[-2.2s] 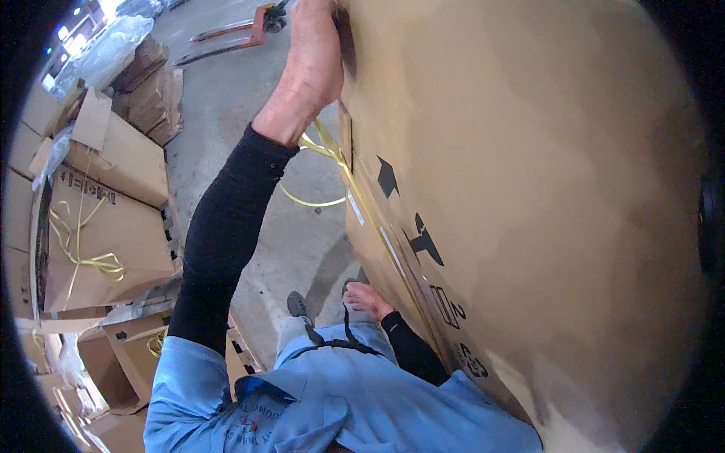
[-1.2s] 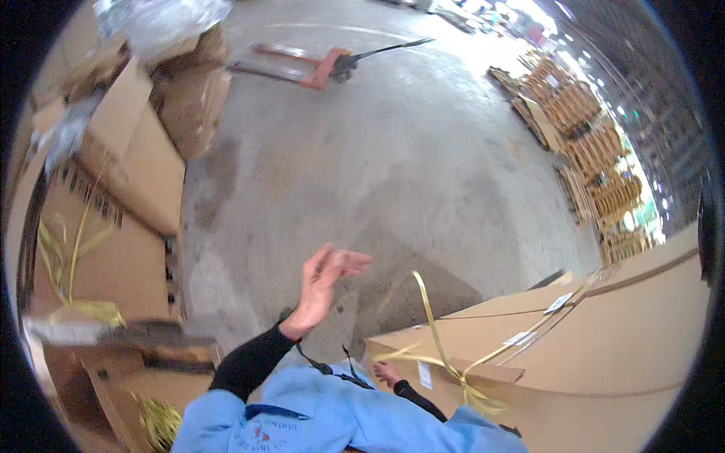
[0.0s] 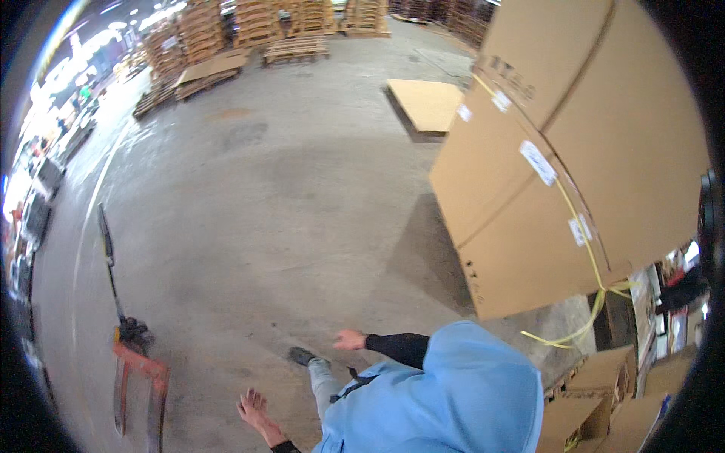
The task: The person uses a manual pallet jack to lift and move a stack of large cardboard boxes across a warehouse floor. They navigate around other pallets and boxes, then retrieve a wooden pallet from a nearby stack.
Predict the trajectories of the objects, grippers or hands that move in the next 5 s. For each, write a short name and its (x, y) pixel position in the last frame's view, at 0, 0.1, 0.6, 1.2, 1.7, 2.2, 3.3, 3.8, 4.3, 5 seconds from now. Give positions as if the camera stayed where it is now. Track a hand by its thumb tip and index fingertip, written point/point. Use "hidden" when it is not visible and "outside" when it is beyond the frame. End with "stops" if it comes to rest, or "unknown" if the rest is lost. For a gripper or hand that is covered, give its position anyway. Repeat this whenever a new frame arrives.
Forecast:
red manual pallet jack: (138, 357) (138, 357) (138, 357) (117, 266) (101, 281) (90, 253) (69, 247) (60, 243) (56, 240) (49, 229)
left hand: (240, 399)/(236, 399) (206, 379)/(204, 379) (121, 274)/(123, 274) (143, 252)/(144, 256) (129, 285)/(129, 293) (110, 246)/(118, 257) (82, 225)/(89, 230) (68, 231)/(74, 233) (65, 225)/(71, 225) (56, 207)/(56, 212)
right hand: (335, 348)/(337, 341) (345, 341)/(354, 336) (278, 284)/(288, 285) (210, 205)/(214, 208) (209, 174)/(214, 176) (173, 140)/(176, 141) (115, 170)/(118, 171) (98, 183)/(100, 184) (79, 204)/(79, 207) (53, 224)/(49, 227)

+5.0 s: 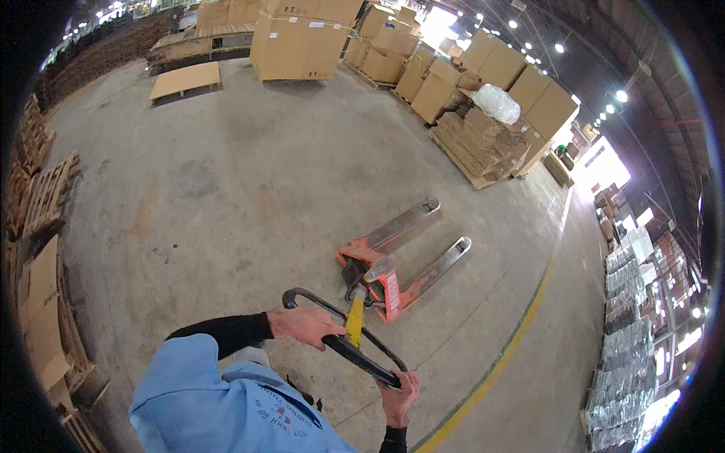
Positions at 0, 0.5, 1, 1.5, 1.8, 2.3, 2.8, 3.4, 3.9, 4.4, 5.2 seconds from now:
red manual pallet jack: (372, 277) (384, 234) (399, 224) (418, 230) (424, 247) (460, 285) (500, 296) (526, 287) (546, 273) (541, 256) (537, 249)
left hand: (324, 350)/(334, 334) (362, 231)/(358, 221) (383, 219)/(380, 220) (394, 204)/(391, 211) (418, 220)/(422, 215) (478, 236)/(474, 234) (521, 257)/(518, 255) (545, 271)/(544, 269) (554, 266)/(553, 267) (528, 264)/(527, 259) (515, 240)/(512, 238)
right hand: (377, 383)/(392, 374) (440, 302)/(452, 305) (450, 308)/(457, 310) (428, 284)/(436, 294) (437, 291)/(452, 293) (505, 311)/(514, 312) (556, 324)/(559, 326) (582, 312)/(581, 316) (584, 278)/(583, 281) (573, 245)/(572, 247) (553, 221)/(554, 222)

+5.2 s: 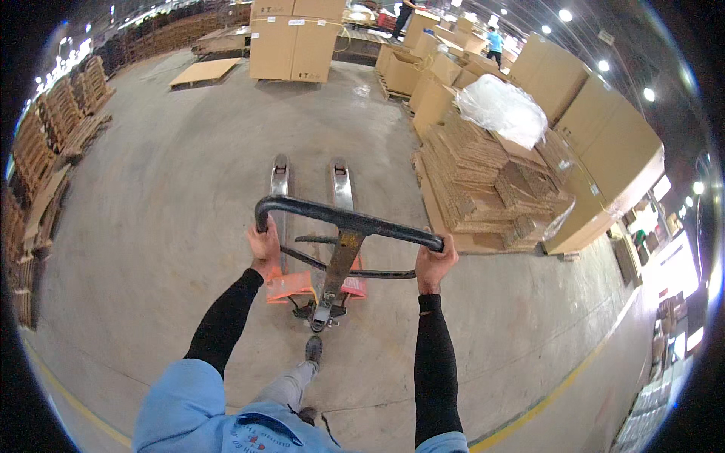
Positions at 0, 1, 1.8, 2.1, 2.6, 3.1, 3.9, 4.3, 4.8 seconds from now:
red manual pallet jack: (321, 283) (377, 261) (360, 165) (347, 138) (318, 103) (282, 84) (249, 62) (244, 56) (238, 64)
left hand: (273, 226)/(268, 218) (318, 230)/(318, 235) (314, 139)/(313, 143) (307, 118)/(306, 124) (306, 99)/(303, 98) (260, 80)/(258, 80) (220, 61)/(221, 65) (223, 53)/(224, 57) (214, 94)/(215, 96)
right hand: (429, 232)/(436, 240) (434, 202)/(439, 205) (408, 115)/(411, 116) (387, 89)/(392, 92) (353, 59)/(356, 63) (308, 43)/(312, 45) (273, 37)/(275, 36) (271, 37)/(272, 35) (258, 81)/(256, 79)

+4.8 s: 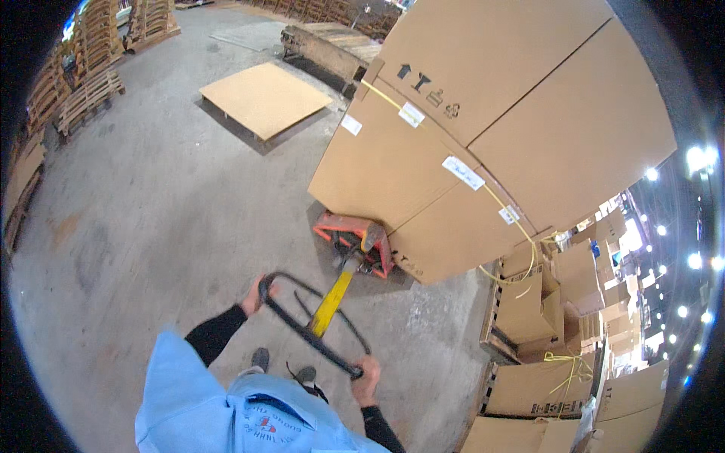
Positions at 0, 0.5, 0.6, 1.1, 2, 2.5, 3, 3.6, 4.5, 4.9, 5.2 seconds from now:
red manual pallet jack: (353, 251) (350, 255) (352, 256) (357, 255) (363, 257) (360, 257) (358, 260) (360, 260) (362, 257) (385, 266) (387, 274)
left hand: (271, 278)/(274, 275) (296, 289)/(297, 285) (289, 304)/(288, 299) (302, 331)/(306, 322) (323, 340)/(333, 324) (311, 355)/(316, 339) (288, 383)/(290, 371) (308, 370)/(303, 352) (292, 360)/(285, 351) (229, 295)/(228, 296) (228, 323)/(224, 322)
right hand: (358, 367)/(358, 364) (356, 350)/(361, 339) (347, 359)/(352, 349) (355, 368)/(359, 360) (372, 363)/(376, 351) (357, 376)/(358, 365) (325, 399)/(331, 392) (348, 385)/(351, 373) (321, 392)/(322, 382) (372, 346)/(372, 334) (327, 376)/(331, 370)

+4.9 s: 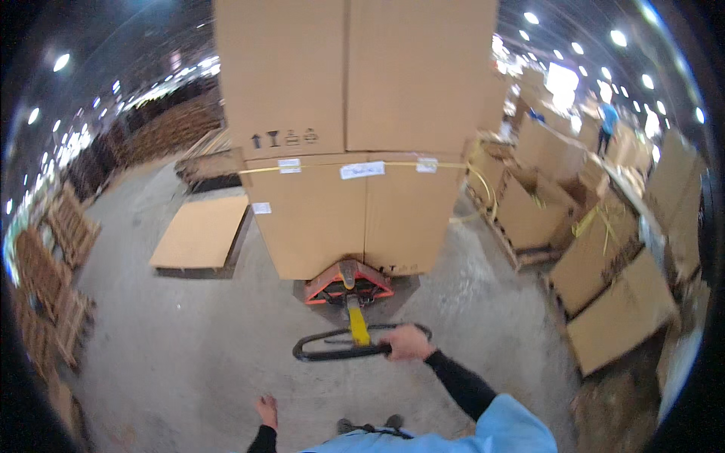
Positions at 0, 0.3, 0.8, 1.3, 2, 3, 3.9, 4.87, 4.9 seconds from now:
red manual pallet jack: (350, 292) (363, 295) (371, 297) (368, 300) (369, 296) (350, 295) (340, 295) (333, 309) (331, 305)
left hand: (270, 398)/(271, 399) (289, 419)/(286, 421) (279, 419)/(270, 416) (301, 439)/(284, 437) (304, 436)/(289, 435) (306, 447)/(294, 447) (301, 436)/(293, 436) (305, 341)/(299, 338) (307, 350)/(300, 347)
right hand: (391, 358)/(385, 349) (382, 406)/(383, 398) (381, 373)/(382, 364) (368, 422)/(368, 415) (369, 422)/(373, 415) (390, 388)/(395, 377) (411, 333)/(412, 323) (380, 356)/(387, 346) (378, 366)/(384, 358)

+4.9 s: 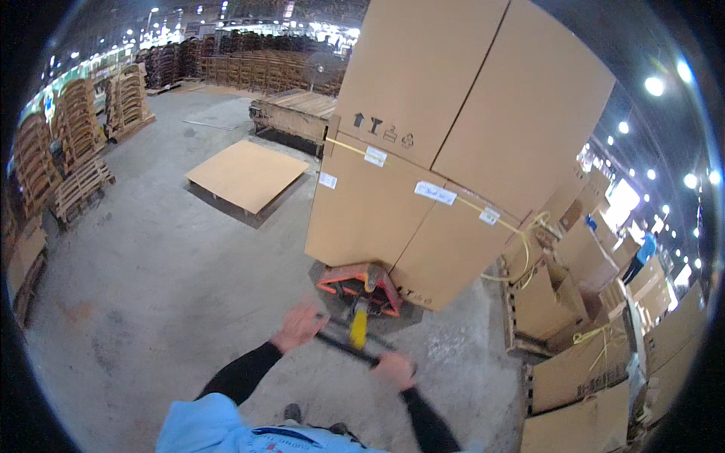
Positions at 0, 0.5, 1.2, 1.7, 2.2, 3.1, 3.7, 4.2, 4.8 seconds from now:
red manual pallet jack: (361, 297) (358, 298) (354, 297) (356, 297) (354, 294) (373, 305) (373, 332) (372, 371) (349, 431)
strapped stack of large cardboard boxes: (436, 168) (436, 168) (436, 168) (436, 168) (436, 168) (436, 168) (455, 183) (468, 215) (473, 281)
left hand: (319, 326)/(313, 321) (356, 330)/(345, 326) (349, 353)/(337, 350) (317, 406)/(311, 405) (355, 331)/(347, 324) (326, 359)/(311, 361) (310, 364)/(296, 362) (304, 391)/(290, 384) (276, 440)/(263, 431)
right hand: (373, 370)/(381, 366) (392, 365)/(402, 358) (393, 387)/(400, 377) (357, 433)/(362, 426) (392, 376)/(399, 366) (365, 397)/(372, 393) (354, 402)/(359, 397) (355, 432)/(360, 423) outside

